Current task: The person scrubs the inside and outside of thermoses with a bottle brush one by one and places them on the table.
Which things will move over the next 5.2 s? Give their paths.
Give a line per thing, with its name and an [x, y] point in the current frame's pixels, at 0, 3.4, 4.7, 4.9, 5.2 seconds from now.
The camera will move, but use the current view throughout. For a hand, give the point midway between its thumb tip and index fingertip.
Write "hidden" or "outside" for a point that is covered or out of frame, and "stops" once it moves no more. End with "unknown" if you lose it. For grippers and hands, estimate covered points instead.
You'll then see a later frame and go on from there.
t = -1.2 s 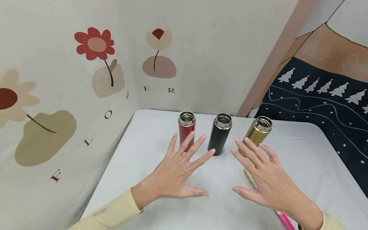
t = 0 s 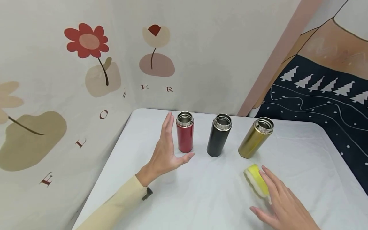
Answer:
red thermos: [185, 133] [193, 165] [199, 169] [194, 169] [188, 170]
yellow sponge bottle brush with pink handle: [274, 206] hidden [225, 169] [233, 169] [255, 171]
left hand: [179, 135] [198, 166] [201, 169] [198, 169] [195, 171]

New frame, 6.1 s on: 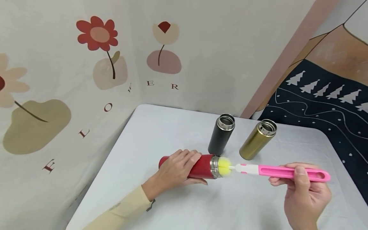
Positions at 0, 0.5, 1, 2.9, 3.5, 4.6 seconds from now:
red thermos: [190, 166] [199, 172] [197, 184] [187, 171] [195, 175] [183, 170]
yellow sponge bottle brush with pink handle: [260, 170] [231, 173] [236, 181] [264, 177] [232, 180] [272, 181]
left hand: [198, 169] [204, 172] [201, 171] [194, 172] [200, 176] [189, 173]
right hand: [290, 167] [248, 170] [259, 171] [295, 172] [255, 178] [305, 178]

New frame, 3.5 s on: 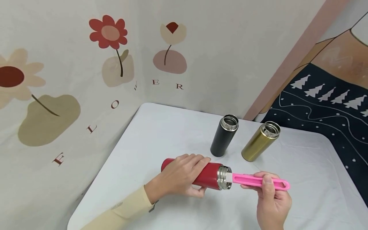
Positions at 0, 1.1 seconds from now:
red thermos: [197, 173] [186, 168]
yellow sponge bottle brush with pink handle: [235, 178] [274, 181]
left hand: [203, 174] [192, 171]
right hand: [257, 177] [306, 179]

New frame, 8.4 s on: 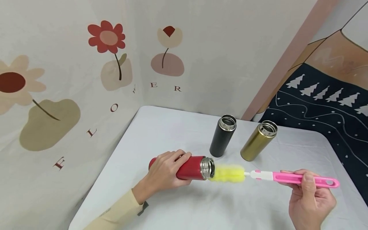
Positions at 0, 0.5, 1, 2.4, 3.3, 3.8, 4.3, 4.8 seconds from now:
red thermos: [183, 167] [187, 170] [192, 163] [184, 151] [154, 128] [182, 149] [170, 138] [167, 136]
yellow sponge bottle brush with pink handle: hidden hidden hidden [218, 161] [218, 178] [212, 158] [213, 176] [216, 184]
left hand: [186, 168] [190, 171] [191, 162] [178, 136] [144, 112] [172, 128] [157, 118] [152, 115]

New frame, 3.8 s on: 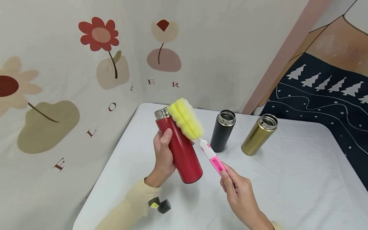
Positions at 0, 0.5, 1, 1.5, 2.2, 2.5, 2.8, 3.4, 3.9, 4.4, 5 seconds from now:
red thermos: [179, 146] [167, 136] [163, 134] [182, 147] [148, 124] [156, 128] [173, 141] [156, 131] [158, 133] [180, 149] [149, 128]
yellow sponge bottle brush with pink handle: [211, 155] [213, 173] [215, 181] [211, 157] [210, 187] [208, 182] [207, 165] [204, 178] [211, 183] [207, 156] [213, 188]
left hand: [169, 126] [154, 116] [148, 113] [177, 128] [140, 105] [145, 107] [165, 122] [147, 116] [143, 113] [175, 130] [141, 114]
right hand: [214, 173] [215, 192] [218, 201] [209, 182] [213, 208] [210, 204] [205, 188] [205, 199] [213, 204] [204, 181] [217, 208]

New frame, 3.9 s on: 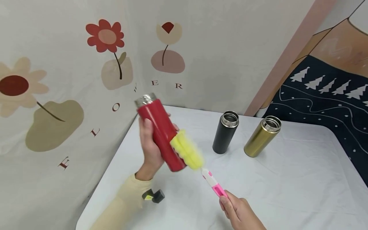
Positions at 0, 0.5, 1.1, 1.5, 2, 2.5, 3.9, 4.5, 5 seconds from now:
red thermos: [163, 133] [183, 149] [154, 128] [175, 141] [185, 147] [162, 130] [169, 139] [161, 132] [183, 148]
yellow sponge bottle brush with pink handle: [213, 183] [210, 156] [216, 188] [216, 179] [212, 161] [217, 187] [215, 182] [216, 188] [211, 166]
left hand: [148, 113] [179, 131] [146, 114] [164, 123] [179, 131] [153, 116] [160, 122] [151, 115] [174, 130]
right hand: [216, 204] [207, 181] [220, 209] [217, 201] [211, 185] [221, 209] [217, 202] [219, 209] [210, 188]

